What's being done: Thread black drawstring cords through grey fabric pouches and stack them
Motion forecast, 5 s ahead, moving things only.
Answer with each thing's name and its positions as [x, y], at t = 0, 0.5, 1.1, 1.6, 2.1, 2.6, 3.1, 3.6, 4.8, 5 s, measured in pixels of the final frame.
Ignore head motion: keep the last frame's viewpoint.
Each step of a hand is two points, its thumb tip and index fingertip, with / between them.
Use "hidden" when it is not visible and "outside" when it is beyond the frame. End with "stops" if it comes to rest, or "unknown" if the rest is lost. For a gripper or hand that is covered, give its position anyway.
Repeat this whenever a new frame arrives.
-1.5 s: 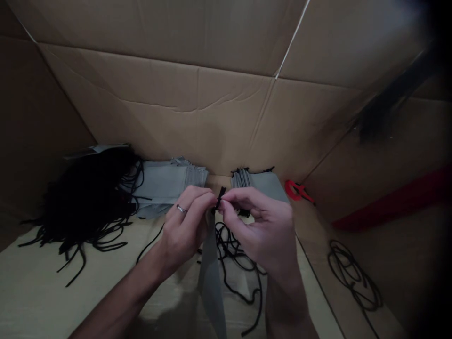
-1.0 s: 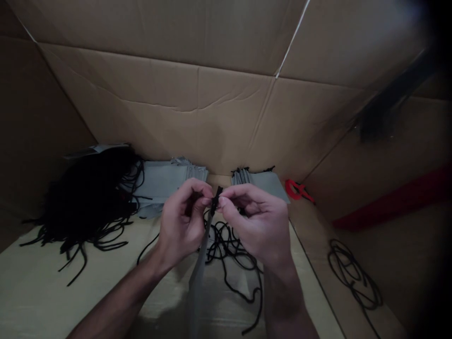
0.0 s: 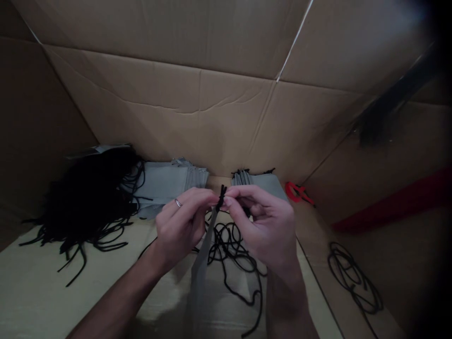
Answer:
grey fabric pouch with black drawstring: [200, 271] [200, 272] [211, 271] [196, 273] [218, 271] [220, 277] [217, 277] [217, 265] [201, 249] [201, 249]
left hand: [208, 199]/[219, 203] [204, 198]/[215, 204] [212, 194]/[213, 199] [210, 199]/[215, 204] [215, 208]/[218, 208] [213, 207]/[217, 210] [216, 215]/[217, 215] [224, 209]/[221, 218] [218, 208]/[222, 214] [216, 208]/[221, 216]
right hand: [227, 200]/[225, 199] [224, 200]/[220, 200] [224, 198]/[222, 200] [225, 198]/[221, 199] [226, 201]/[224, 202] [225, 205]/[221, 204] [227, 210]/[226, 208] [233, 204]/[233, 200] [237, 202]/[238, 198] [236, 203]/[230, 194]

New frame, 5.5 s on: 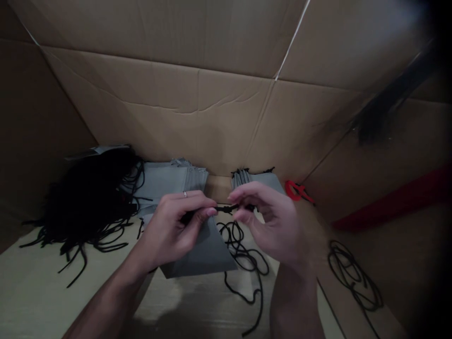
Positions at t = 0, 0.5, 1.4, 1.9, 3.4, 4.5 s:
grey fabric pouch with black drawstring: [200, 250] [202, 243] [204, 239] [218, 257] [205, 290] [201, 291]
left hand: [215, 209]/[220, 216] [212, 208]/[210, 220] [210, 205]/[210, 214] [220, 218]/[223, 214] [223, 224]/[230, 236] [218, 214]/[219, 233]
right hand: [228, 209]/[229, 200] [222, 206]/[226, 214] [240, 191]/[237, 205] [228, 200]/[228, 214] [229, 224]/[228, 221] [232, 222]/[228, 198]

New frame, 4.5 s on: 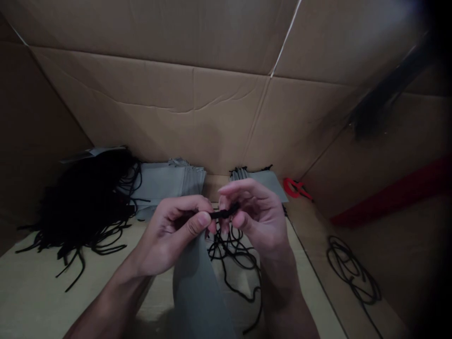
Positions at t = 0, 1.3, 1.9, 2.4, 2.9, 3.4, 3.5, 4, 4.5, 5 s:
grey fabric pouch with black drawstring: [199, 292] [206, 293] [212, 256] [200, 243] [210, 226] [208, 228] [208, 231] [209, 234] [208, 233] [205, 224]
left hand: [215, 213]/[217, 233] [216, 215]/[217, 228] [209, 208]/[212, 217] unknown
right hand: [229, 221]/[225, 197] [218, 217]/[227, 213] [220, 204]/[215, 187] [215, 200]/[211, 202] [219, 195]/[217, 195] [236, 191]/[234, 189] [237, 191]/[235, 187] [221, 201]/[226, 192] [236, 192]/[238, 187] [244, 187]/[241, 195]

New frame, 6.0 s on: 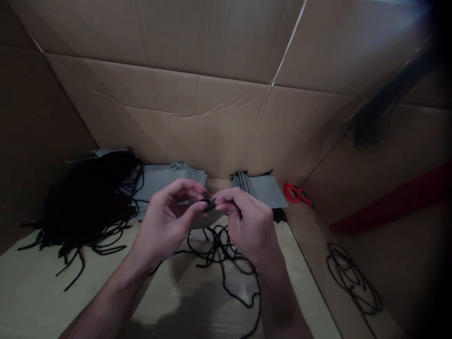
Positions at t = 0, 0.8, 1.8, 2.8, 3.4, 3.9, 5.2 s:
grey fabric pouch with black drawstring: [208, 215] [216, 225] [212, 213] [209, 227] [205, 218] [210, 221] [212, 217]
left hand: [210, 201]/[207, 192] [215, 212]/[215, 207] [211, 205]/[203, 205] [212, 203]/[202, 205] [213, 203]/[199, 204] [216, 200]/[208, 201] [214, 198]/[212, 203]
right hand: [225, 199]/[217, 208] [224, 196]/[219, 201] [219, 202]/[211, 203] [213, 204]/[229, 204] [215, 202]/[230, 209] [219, 198]/[232, 202] [220, 200]/[215, 199]

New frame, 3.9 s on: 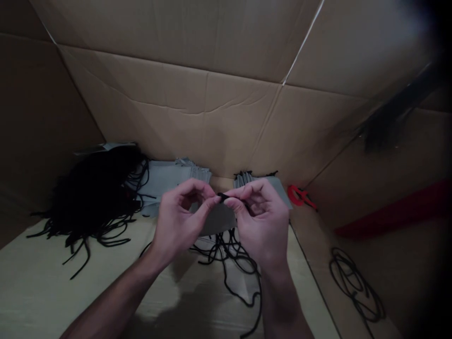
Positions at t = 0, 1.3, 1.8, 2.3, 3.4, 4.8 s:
grey fabric pouch with black drawstring: [218, 218] [220, 215] [220, 215] [215, 210] [228, 250] [217, 239]
left hand: [224, 198]/[216, 198] [223, 196]/[220, 201] [228, 205]/[219, 200] [209, 191]/[206, 197] [219, 212]/[228, 224] [222, 207]/[223, 206]
right hand: [228, 196]/[241, 201] [229, 198]/[224, 197] [228, 198]/[222, 199] [225, 203]/[220, 206] [236, 205]/[228, 209] [236, 197]/[234, 206]

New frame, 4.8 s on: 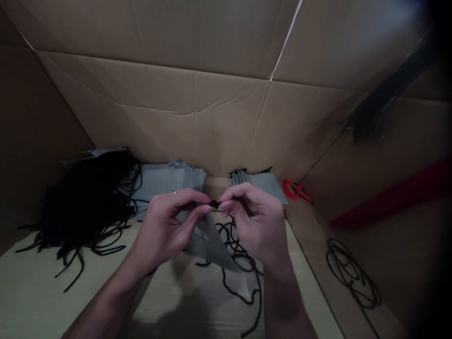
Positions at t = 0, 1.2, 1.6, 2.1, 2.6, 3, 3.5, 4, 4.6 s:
grey fabric pouch with black drawstring: [208, 241] [197, 252] [192, 266] [189, 274] [191, 273] [189, 273] [195, 275] [185, 266] [181, 263]
left hand: [212, 208]/[213, 206] [210, 214]/[210, 220] [204, 211]/[210, 212] [206, 213]/[209, 224] [214, 215]/[210, 230] [209, 212]/[213, 222] [212, 218]/[209, 236] [206, 211]/[203, 224] [207, 213]/[202, 227]
right hand: [225, 197]/[223, 206] [210, 223]/[221, 219] [225, 199]/[219, 204] [206, 224]/[211, 219] [218, 230]/[225, 222] [209, 224]/[215, 213] [224, 240]/[219, 222] [220, 211]/[216, 211] [214, 220]/[217, 205]

